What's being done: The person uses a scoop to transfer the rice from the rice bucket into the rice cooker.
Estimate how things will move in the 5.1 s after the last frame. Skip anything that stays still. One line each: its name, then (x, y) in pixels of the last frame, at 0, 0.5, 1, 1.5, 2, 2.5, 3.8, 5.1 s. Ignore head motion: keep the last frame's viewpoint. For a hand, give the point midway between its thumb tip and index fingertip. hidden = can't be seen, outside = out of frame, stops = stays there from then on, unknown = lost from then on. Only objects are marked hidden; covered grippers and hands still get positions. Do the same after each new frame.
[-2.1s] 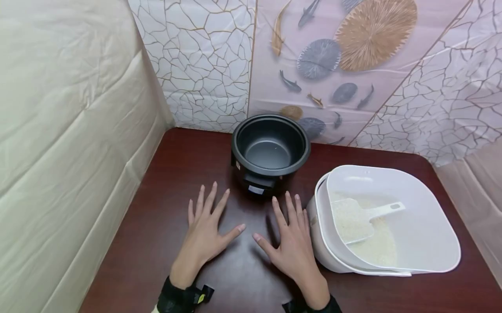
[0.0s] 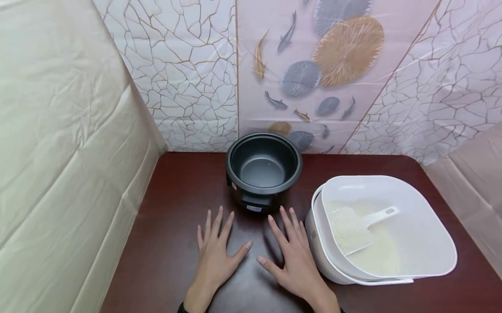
left hand: (248, 226) (245, 225) (243, 223) (240, 219) (233, 173) (233, 154) stops

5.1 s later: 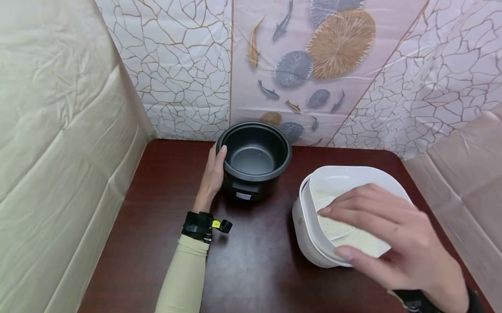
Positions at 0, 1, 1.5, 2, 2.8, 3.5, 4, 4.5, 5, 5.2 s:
white plastic rice scoop: (333, 228) (333, 228) (333, 228) (333, 228) (336, 216) stops
right hand: (333, 233) (347, 178) (343, 182) (345, 186) (354, 209) (358, 208) (357, 211) (356, 212) stops

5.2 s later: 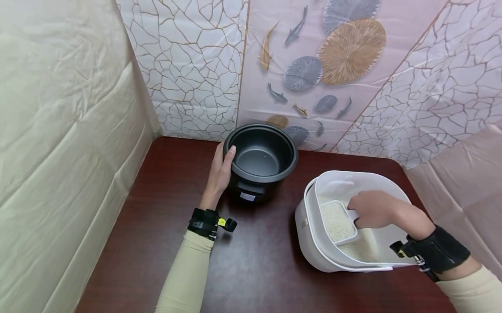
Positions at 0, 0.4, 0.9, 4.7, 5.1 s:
white plastic rice scoop: (340, 221) (341, 221) (344, 219) hidden (362, 202)

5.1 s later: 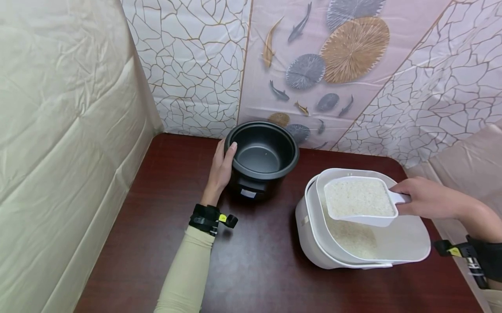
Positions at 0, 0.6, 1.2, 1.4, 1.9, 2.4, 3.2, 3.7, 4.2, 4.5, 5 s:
white plastic rice scoop: (363, 200) (363, 195) (363, 189) (363, 187) (358, 177) (345, 159) (317, 138) (299, 133) (285, 133) (278, 137) (274, 138)
right hand: (385, 208) (389, 205) (389, 198) (389, 196) (387, 187) (372, 171) (344, 148) (324, 142) (313, 142) (309, 144) (304, 144)

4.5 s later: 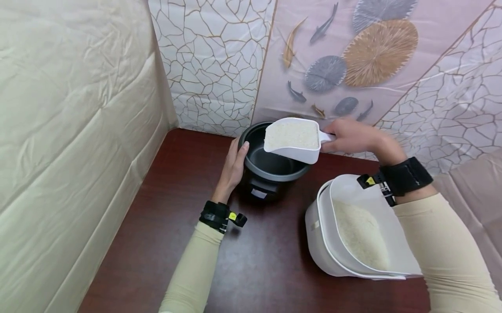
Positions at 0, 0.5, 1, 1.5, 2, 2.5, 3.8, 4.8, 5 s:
white plastic rice scoop: (294, 139) (289, 140) (283, 143) (279, 148) stops
right hand: (326, 147) (320, 147) (313, 151) (307, 157) stops

